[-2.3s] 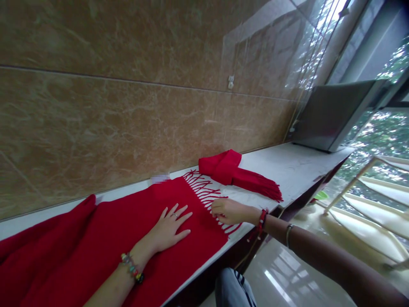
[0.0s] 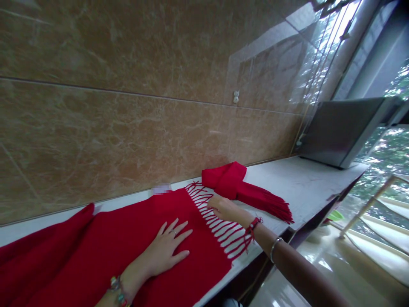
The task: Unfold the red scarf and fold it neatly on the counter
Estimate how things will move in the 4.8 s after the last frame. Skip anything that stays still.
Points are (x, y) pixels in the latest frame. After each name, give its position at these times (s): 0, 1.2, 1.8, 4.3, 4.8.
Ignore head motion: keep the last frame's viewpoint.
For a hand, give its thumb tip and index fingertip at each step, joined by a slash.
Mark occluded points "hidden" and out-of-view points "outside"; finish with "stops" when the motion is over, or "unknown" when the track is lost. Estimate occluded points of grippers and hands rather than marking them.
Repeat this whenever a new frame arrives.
long red fringed scarf: (118, 249) (119, 247) (109, 255) (78, 259) (82, 259)
right hand: (215, 209)/(210, 211) (212, 202)/(204, 204) (202, 198)/(200, 201) unknown

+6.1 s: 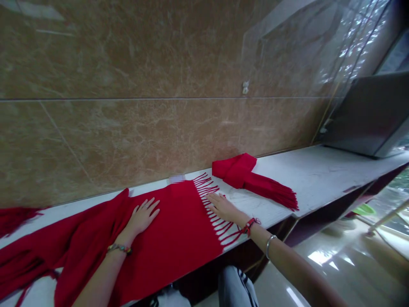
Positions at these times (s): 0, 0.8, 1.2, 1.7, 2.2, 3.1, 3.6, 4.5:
long red fringed scarf: (118, 230) (121, 231) (120, 234) (113, 235) (120, 229) (122, 223) (125, 222) (117, 227)
right hand: (210, 206)/(205, 197) (227, 205)/(219, 202) (230, 206)/(224, 204) (225, 204)/(220, 205) (225, 202)/(218, 202) (224, 200)/(220, 201) (225, 198)/(221, 200) (224, 198)/(221, 198)

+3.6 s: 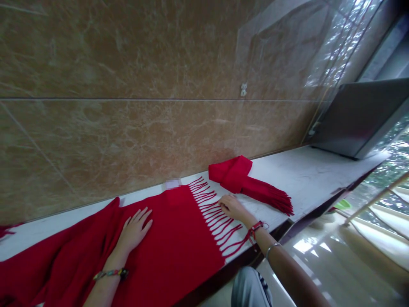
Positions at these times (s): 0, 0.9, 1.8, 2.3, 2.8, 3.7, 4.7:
long red fringed scarf: (115, 239) (106, 246) (98, 251) (107, 258) (100, 265) (88, 274) (98, 290)
left hand: (150, 222)/(150, 211) (148, 220)/(149, 212) (146, 225)/(146, 213) (124, 214)/(127, 208) (102, 216)/(102, 217) (95, 213)/(96, 214) (140, 247)/(142, 237)

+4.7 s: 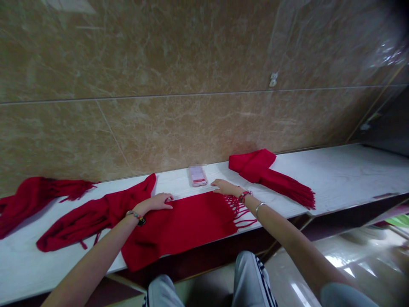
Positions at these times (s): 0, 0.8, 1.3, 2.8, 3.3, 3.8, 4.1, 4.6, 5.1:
long red fringed scarf: (147, 226) (161, 201) (147, 200) (144, 203) (152, 202) (153, 202) stops
left hand: (172, 207)/(172, 201) (173, 183)/(173, 177) (174, 201)/(178, 200) (170, 212)/(174, 208) (212, 196)/(210, 186) (205, 205)/(206, 196) (215, 191)/(214, 181) (217, 194)/(217, 184) (222, 202)/(219, 191)
right hand: (215, 191)/(211, 186) (222, 172)/(218, 167) (233, 189)/(227, 191) (236, 196)/(233, 198) (240, 196)/(235, 196) (252, 199)/(247, 199) (237, 182)/(232, 182) (231, 184)/(228, 183) (229, 183)/(225, 181)

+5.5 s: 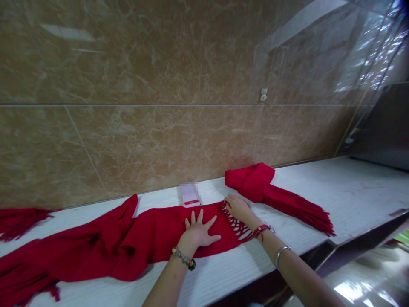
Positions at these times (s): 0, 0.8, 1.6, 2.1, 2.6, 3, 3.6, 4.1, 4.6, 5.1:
left hand: (222, 238)/(215, 217) (218, 221)/(208, 210) (225, 228)/(214, 209) stops
right hand: (228, 204)/(225, 204) (227, 206)/(223, 207) (231, 204)/(227, 205) (233, 203)/(229, 204) (238, 201)/(235, 203) (239, 200)/(236, 203) (241, 212)/(235, 214) (247, 213)/(242, 217) (255, 216)/(252, 219) (262, 219)/(259, 224)

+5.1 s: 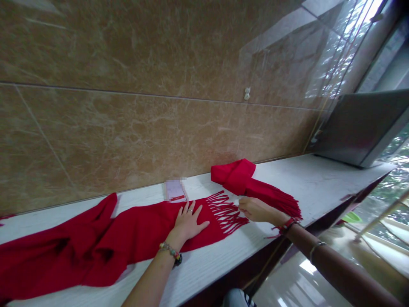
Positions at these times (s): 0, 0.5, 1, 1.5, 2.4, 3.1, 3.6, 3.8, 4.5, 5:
long red fringed scarf: (111, 240) (112, 238) (114, 237) (116, 237) (114, 237) (111, 239) (112, 238) (111, 239) (100, 241) (95, 245)
right hand: (244, 211)/(241, 215) (246, 216)/(244, 221) (230, 226)/(228, 231) (221, 212)/(218, 215) (227, 201)/(224, 204) (230, 201)/(228, 203) (223, 196)/(221, 198) (210, 199)/(206, 197) (205, 198)/(205, 200) (201, 197)/(199, 191)

